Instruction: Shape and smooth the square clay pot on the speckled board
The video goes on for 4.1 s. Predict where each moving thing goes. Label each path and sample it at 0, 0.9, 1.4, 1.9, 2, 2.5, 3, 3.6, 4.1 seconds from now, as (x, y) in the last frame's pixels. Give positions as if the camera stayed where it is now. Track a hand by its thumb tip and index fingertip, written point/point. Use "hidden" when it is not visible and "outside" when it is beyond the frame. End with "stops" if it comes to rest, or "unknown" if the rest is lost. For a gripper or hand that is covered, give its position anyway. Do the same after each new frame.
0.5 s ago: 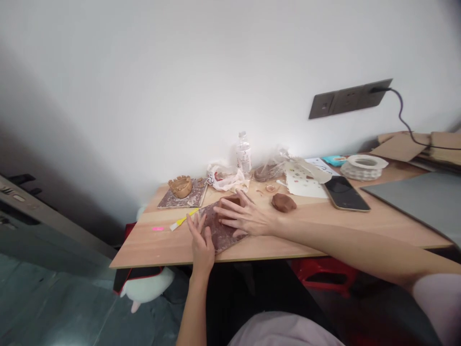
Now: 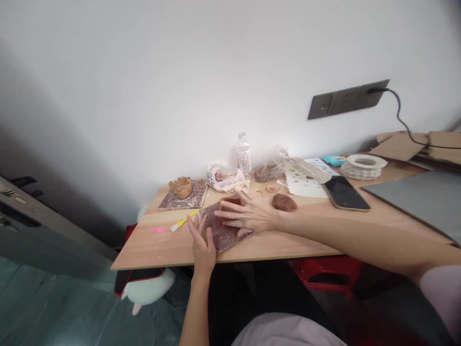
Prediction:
right hand: (236, 236)/(224, 224) (223, 239)/(216, 220) (236, 231)/(223, 223) (267, 186)/(257, 182) (276, 183)/(265, 182) (272, 190)/(268, 190) (252, 209)/(235, 209) (237, 224)/(225, 223) (249, 223)/(241, 226)

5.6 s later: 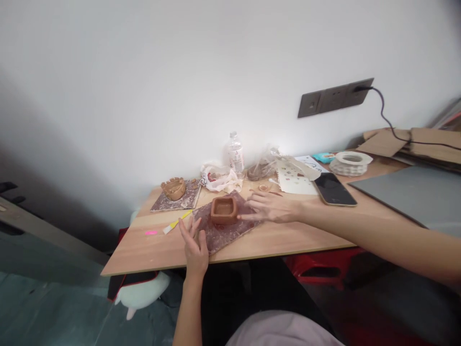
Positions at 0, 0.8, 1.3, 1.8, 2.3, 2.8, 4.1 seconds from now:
right hand: (256, 211)/(237, 216) (250, 203)/(235, 219) (250, 202)/(235, 221) (248, 199)/(235, 218) (247, 198)/(235, 217) (268, 171)/(251, 174) (242, 219)/(230, 224)

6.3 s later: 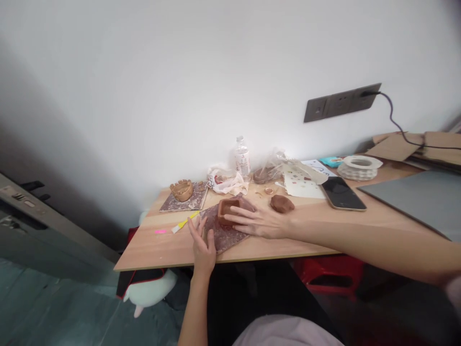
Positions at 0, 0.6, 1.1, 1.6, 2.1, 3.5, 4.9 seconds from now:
right hand: (245, 229)/(234, 229) (248, 227)/(236, 226) (249, 227)/(238, 226) (248, 225)/(235, 227) (275, 184)/(269, 186) (246, 227)/(244, 225) (279, 186)/(270, 186)

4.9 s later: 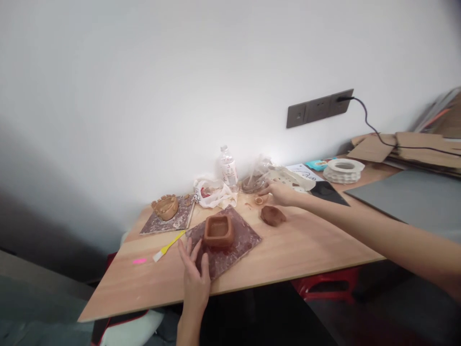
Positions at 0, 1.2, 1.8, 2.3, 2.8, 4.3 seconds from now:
right hand: (269, 196)/(260, 197) (246, 256)/(230, 228) (243, 258)/(229, 234) (256, 236)/(243, 223) (264, 200)/(258, 201) (244, 243)/(231, 232)

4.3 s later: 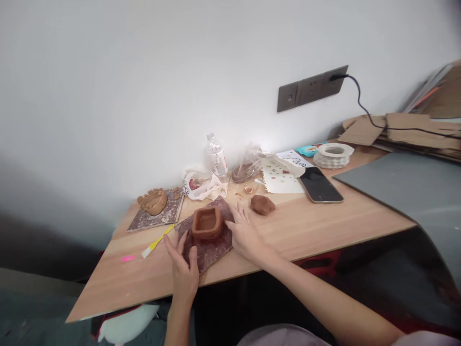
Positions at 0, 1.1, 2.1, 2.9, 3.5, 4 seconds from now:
left hand: (192, 245)/(163, 234) (215, 260)/(168, 234) (214, 264)/(167, 238) (214, 265)/(165, 239) (208, 264)/(160, 248) (198, 270)/(150, 257)
right hand: (233, 234)/(219, 224) (222, 208)/(214, 215) (228, 245)/(213, 249) (234, 205)/(220, 207) (211, 203)/(211, 196) (215, 199)/(214, 196)

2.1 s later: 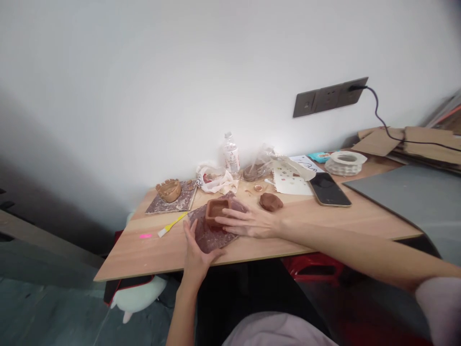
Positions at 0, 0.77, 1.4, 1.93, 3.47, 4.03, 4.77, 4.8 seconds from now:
left hand: (223, 248)/(183, 220) (223, 248)/(182, 220) (218, 247)/(176, 227) (209, 249)/(168, 233) (162, 212)/(156, 212) (176, 192)/(174, 193) (180, 189)/(178, 188) (180, 189)/(178, 188)
right hand: (237, 231)/(223, 233) (245, 198)/(233, 198) (222, 196)/(222, 190) (227, 192)/(226, 190) unknown

